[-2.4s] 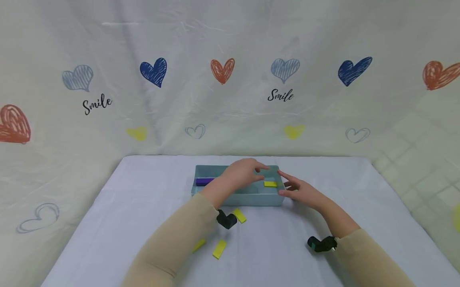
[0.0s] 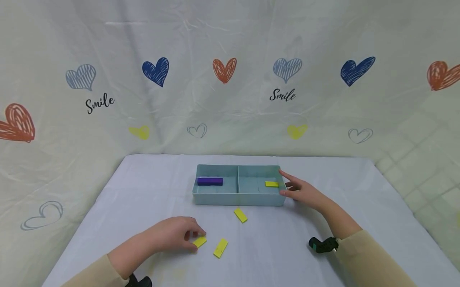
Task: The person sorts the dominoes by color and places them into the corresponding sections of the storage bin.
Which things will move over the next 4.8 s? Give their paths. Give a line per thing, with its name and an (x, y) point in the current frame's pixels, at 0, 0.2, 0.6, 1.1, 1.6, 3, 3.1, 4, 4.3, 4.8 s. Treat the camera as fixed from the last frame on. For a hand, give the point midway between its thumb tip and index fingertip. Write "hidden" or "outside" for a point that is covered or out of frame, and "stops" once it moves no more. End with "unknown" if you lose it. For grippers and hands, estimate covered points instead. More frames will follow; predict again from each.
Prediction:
yellow domino: (199, 242) (199, 242) (200, 239) (202, 235) (201, 235) (220, 212) (224, 208) (256, 181) (261, 180) (263, 183)
left hand: (207, 245) (207, 248) (209, 244) (207, 241) (206, 240) (224, 216) (228, 212) (259, 184) (265, 183) (266, 184)

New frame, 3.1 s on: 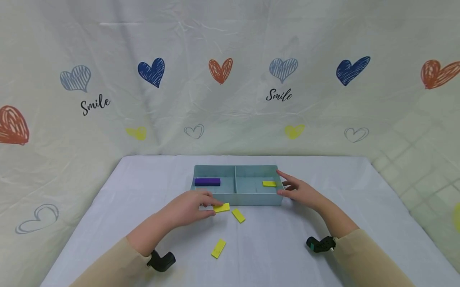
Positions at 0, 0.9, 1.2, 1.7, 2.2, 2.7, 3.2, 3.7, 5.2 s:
yellow domino: (221, 208) (253, 181) (258, 180) (260, 182) (256, 183) stops
left hand: (225, 212) (256, 184) (262, 182) (263, 184) (261, 182) (261, 181) (262, 181) (262, 183) (257, 185)

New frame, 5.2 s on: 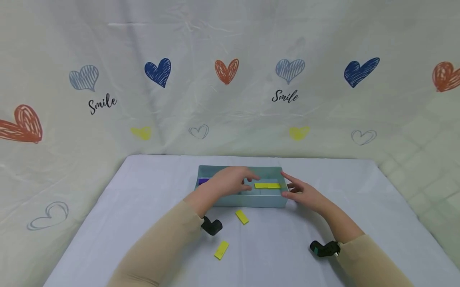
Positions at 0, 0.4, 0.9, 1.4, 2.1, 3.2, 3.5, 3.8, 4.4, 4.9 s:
yellow domino: (221, 250) (221, 250) (221, 250) (221, 250) (221, 250) (224, 232) stops
left hand: (261, 187) (251, 193) (237, 204) (234, 227) (231, 252) (232, 236) (231, 231) stops

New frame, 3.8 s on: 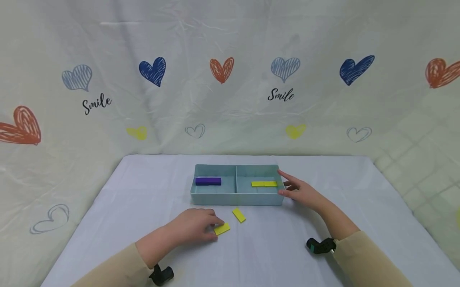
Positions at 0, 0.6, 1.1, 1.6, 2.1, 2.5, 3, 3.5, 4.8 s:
yellow domino: (222, 229) (223, 228) (223, 228) (224, 226) (226, 216) (234, 206) (245, 190) (258, 180) (270, 182)
left hand: (225, 234) (226, 231) (227, 231) (228, 228) (231, 219) (236, 210) (248, 194) (262, 184) (274, 182)

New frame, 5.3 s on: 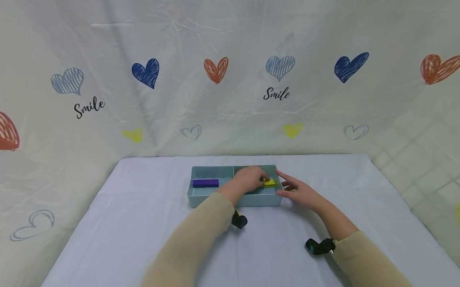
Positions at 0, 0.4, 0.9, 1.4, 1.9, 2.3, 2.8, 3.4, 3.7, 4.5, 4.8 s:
left hand: (273, 182) (273, 183) (273, 184) (273, 184) (274, 183) (275, 181) (267, 179) (249, 192) (242, 200) (242, 217) (242, 217)

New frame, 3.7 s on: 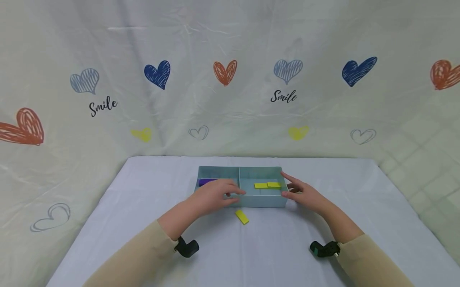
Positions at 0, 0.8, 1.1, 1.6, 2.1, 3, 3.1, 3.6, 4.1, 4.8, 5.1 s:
yellow domino: (242, 217) (242, 217) (242, 217) (244, 218) (245, 218) (247, 214) (248, 212) (252, 198) (262, 183) stops
left hand: (248, 200) (247, 217) (247, 217) (246, 221) (247, 221) (250, 216) (250, 214) (256, 202) (265, 186) (266, 182) (265, 182)

